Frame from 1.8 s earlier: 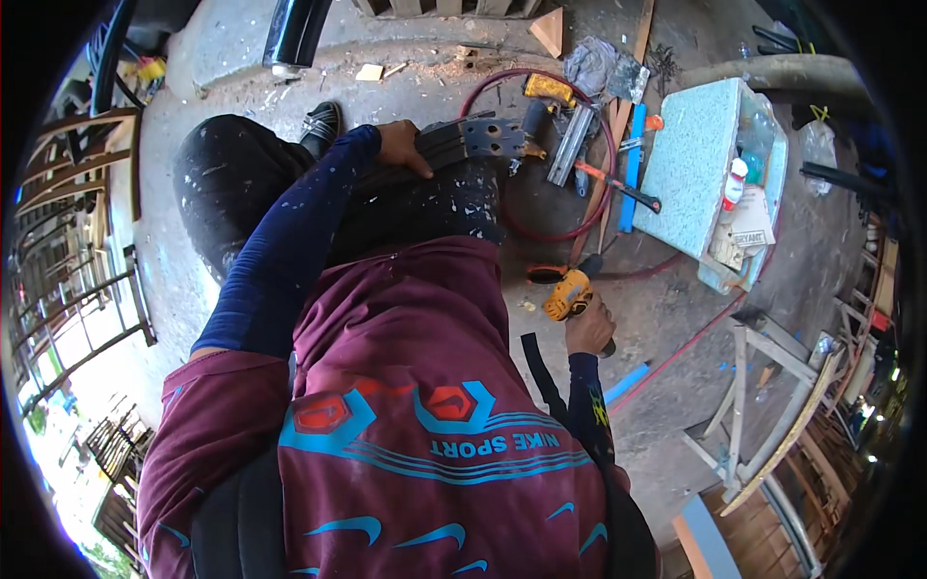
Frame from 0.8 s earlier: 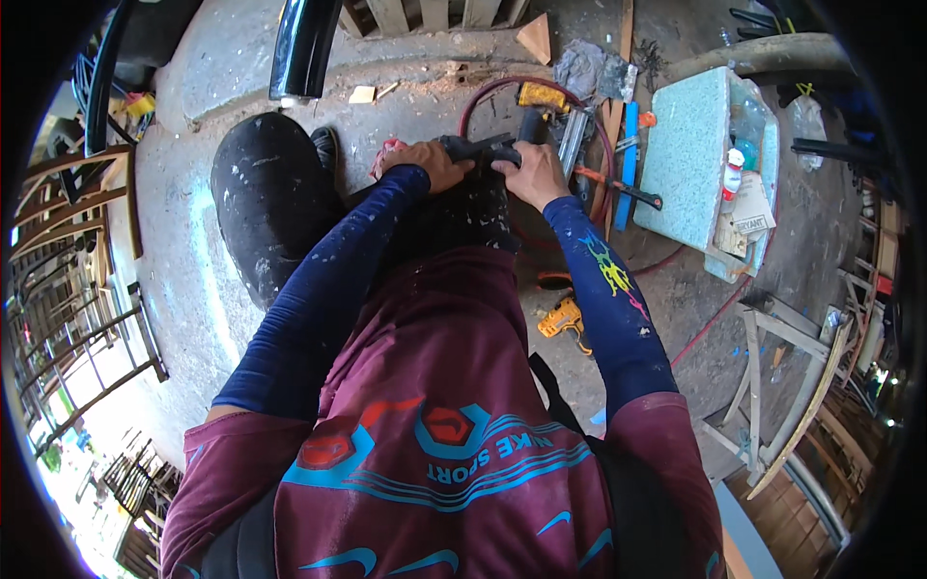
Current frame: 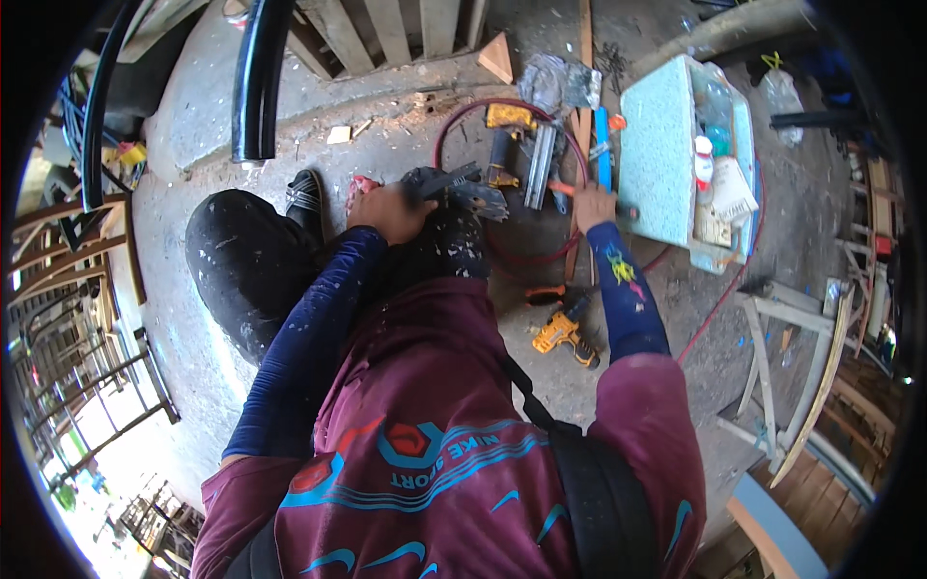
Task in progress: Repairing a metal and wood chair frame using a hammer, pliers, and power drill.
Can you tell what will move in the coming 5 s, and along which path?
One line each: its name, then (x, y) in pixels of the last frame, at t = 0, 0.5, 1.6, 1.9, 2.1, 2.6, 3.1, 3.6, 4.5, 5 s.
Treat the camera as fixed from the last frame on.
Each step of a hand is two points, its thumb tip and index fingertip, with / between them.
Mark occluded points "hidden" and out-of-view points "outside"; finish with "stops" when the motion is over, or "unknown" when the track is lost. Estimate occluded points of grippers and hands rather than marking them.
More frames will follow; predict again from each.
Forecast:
dark curved wooden slat: (413, 194) (405, 202) (414, 197) (422, 196) (422, 200) (417, 188) (423, 196) (421, 191) (423, 194) (403, 163)
orange-handled claw hammer: (582, 195) (589, 202) (640, 178) (581, 202) (588, 208) (486, 190) (481, 200) (490, 195) (500, 195) (629, 131)
red and white rag: (361, 190) (370, 185) (380, 183) (369, 186) (366, 185) (364, 188) (368, 192) (368, 187) (374, 192) (423, 215)
small dark wooden block with holes: (481, 200) (473, 210) (478, 199) (483, 205) (485, 206) (470, 182) (471, 186) (474, 187) (480, 187) (482, 111)
left hand: (434, 201)/(391, 206) (425, 228)/(394, 211) (432, 219)/(402, 206) (433, 216)/(404, 204) (426, 219)/(402, 207) (431, 209)/(398, 204) (436, 213)/(407, 208) (436, 212)/(408, 205) (435, 213)/(410, 208) (441, 157)/(424, 169)
right hand: (581, 198)/(585, 189) (585, 214)/(589, 211) (619, 201)/(619, 195) (583, 227)/(586, 222) (565, 216)/(556, 238) (478, 205)/(473, 225) (467, 224)/(471, 236) (486, 217)/(499, 226) (494, 209)/(506, 215) (591, 152)/(578, 156)

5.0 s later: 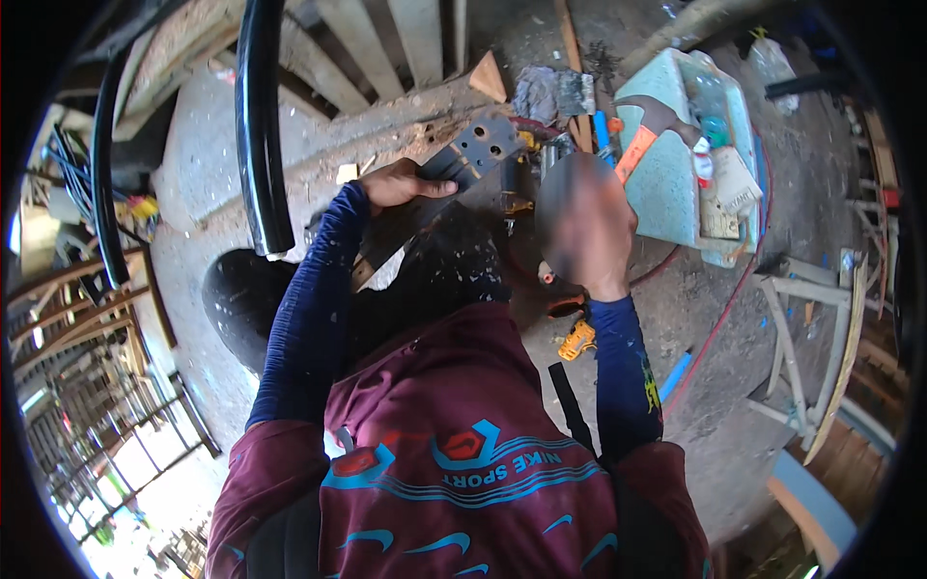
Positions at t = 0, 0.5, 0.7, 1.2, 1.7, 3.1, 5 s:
dark curved wooden slat: (417, 200) (497, 240) (506, 247) (510, 209) (427, 182) (461, 243) (479, 239)
orange-handled claw hammer: (627, 162) (629, 132) (634, 138) (652, 188) (547, 272) (679, 297) (607, 258)
red and white rag: (442, 249) (526, 288) (534, 270) (470, 184) hidden (413, 221) (435, 209)
small dark wooden block with holes: (487, 142) (481, 102) (487, 112) (491, 109) (419, 107) (481, 201) (481, 197)
left hand: (453, 192)/(437, 202) (475, 191)/(502, 246) (502, 196)/(535, 234) (513, 239)/(516, 193) (429, 213)/(443, 190) (457, 257)/(461, 219) (469, 246)/(459, 209)
right hand: (594, 179)/(582, 182) (589, 182)/(588, 114) (587, 167)/(587, 131) (618, 209)/(634, 168) (534, 285)/(553, 257) (682, 304)/(657, 310) (605, 298)/(601, 309)

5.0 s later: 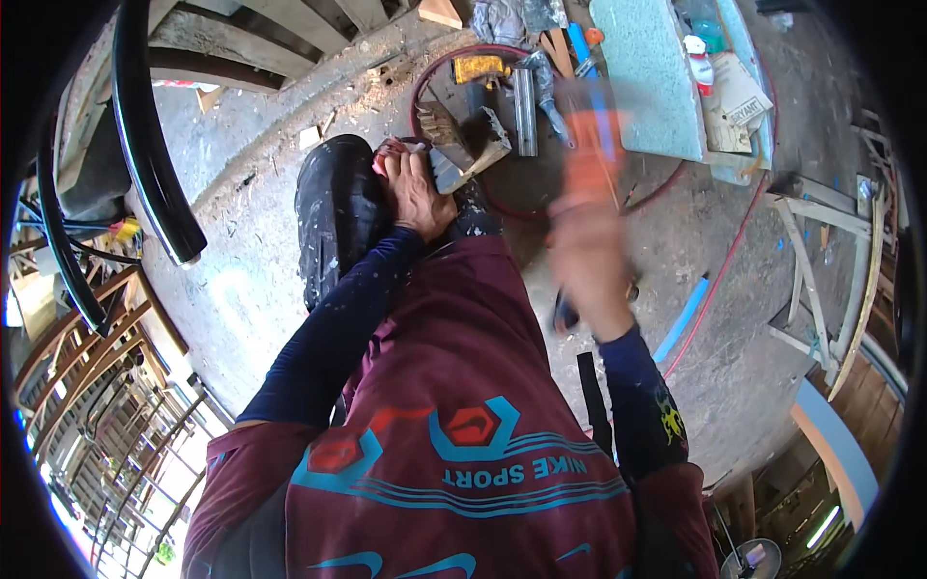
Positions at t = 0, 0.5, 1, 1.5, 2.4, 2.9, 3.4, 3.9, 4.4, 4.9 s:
dark curved wooden slat: (446, 177) (432, 169) (433, 158) (378, 198) (374, 223) (373, 227) (374, 224) (375, 215) (376, 228) (369, 227)
orange-handled claw hammer: (589, 174) (630, 199) (576, 205) (614, 191) (488, 184) (487, 177) (482, 178) (498, 136) (510, 103) (492, 120)
red and white rag: (391, 155) (383, 155) (374, 135) (331, 141) (335, 191) (340, 187) (340, 188) (346, 184) (340, 193) (332, 192)
small dark wooden block with holes: (443, 130) (394, 73) stops
left hand: (438, 186)/(417, 149) (440, 186)/(418, 152) (444, 175)/(429, 129) (436, 202)/(418, 137) (435, 223)/(396, 184) (436, 219)/(398, 184) (433, 225)/(392, 190) (426, 220)/(387, 189) (407, 217)/(392, 191) (403, 219)/(383, 194)
right hand: (593, 223)/(592, 236) (618, 214)/(623, 224) (576, 219)/(579, 225) (603, 219)/(607, 220) (520, 213)/(520, 203) (523, 199)/(525, 187) (525, 200)/(526, 187) (458, 161)/(463, 151) (584, 80)/(556, 80) (573, 143)/(556, 118)

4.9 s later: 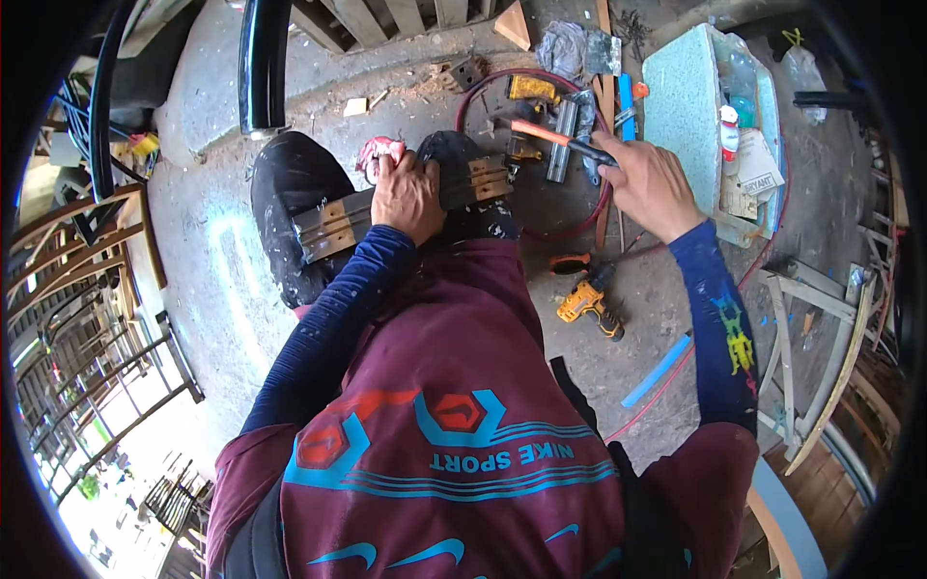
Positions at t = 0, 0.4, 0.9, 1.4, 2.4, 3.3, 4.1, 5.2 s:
dark curved wooden slat: (403, 200) (402, 198) (404, 199) (402, 198) (406, 203) (400, 200) (396, 128) (330, 142)
orange-handled claw hammer: (550, 136) (555, 192) (542, 216) (522, 160) (561, 138) (580, 262) (573, 255) (534, 256)
left hand: (437, 202)/(426, 173) (439, 205)/(428, 171) (438, 205)/(426, 172) (438, 204)/(426, 174) (442, 208)/(430, 172) (437, 203)/(425, 172) (374, 154)/(366, 118) (334, 163)/(318, 128)
right hand: (615, 177)/(605, 151) (571, 251)/(586, 252) (547, 250)/(553, 245) (529, 193)/(535, 193) (560, 167)/(567, 173) (573, 272)/(579, 276) (552, 262)/(558, 259) (578, 259)/(578, 262)

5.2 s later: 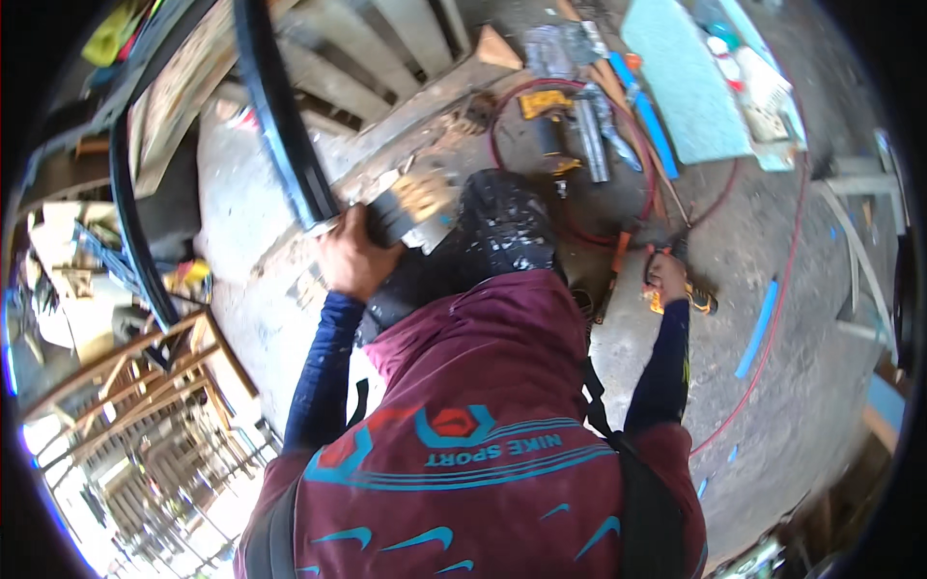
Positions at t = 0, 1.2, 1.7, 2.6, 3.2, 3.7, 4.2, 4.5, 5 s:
dark curved wooden slat: (384, 220) (415, 243) (414, 243) (417, 251) stops
orange and black pliers: (659, 258) (538, 194) (520, 183) (546, 251) (521, 172) (515, 208) (515, 207) (500, 213) (542, 209)
left hand: (395, 238)/(368, 209) (451, 250)/(436, 207) (448, 250)/(433, 209) (445, 243)/(442, 215) (443, 249)/(438, 212) stops
right hand: (652, 255)/(653, 258) (569, 200)/(547, 163) (530, 174)/(523, 159) (522, 279)/(520, 279) (518, 194)/(508, 159) (535, 215)/(528, 187) (535, 223)/(533, 208) (507, 220)/(510, 196) (523, 230)/(548, 226)

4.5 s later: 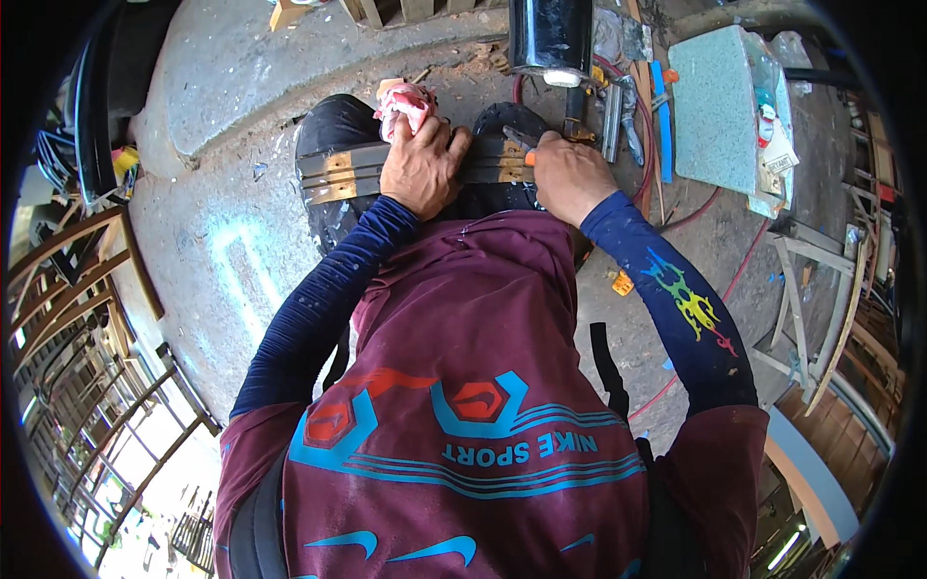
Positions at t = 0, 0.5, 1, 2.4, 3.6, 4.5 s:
yellow cordless drill: (623, 282) (623, 282) (623, 282) (623, 282) (623, 270) (497, 188)
dark curved wooden slat: (416, 164) (419, 164) (413, 166) (420, 156) (433, 150) (348, 167)
orange and black pliers: (532, 153) (566, 163) (549, 134) (577, 152) (595, 266) (595, 266)
red and white rag: (406, 107) (403, 107) (403, 109) (400, 109) (387, 113) (290, 158)
left hand: (456, 174)/(466, 133) (454, 169)/(463, 131) (457, 173)/(463, 132) (451, 176)/(447, 132) (446, 176)/(420, 137) (385, 159)/(333, 152)
right hand: (542, 163)/(551, 141) (549, 177)/(570, 181) (552, 149)/(528, 133) (567, 169)/(550, 146) (626, 282)/(647, 263) (481, 225)/(484, 193)

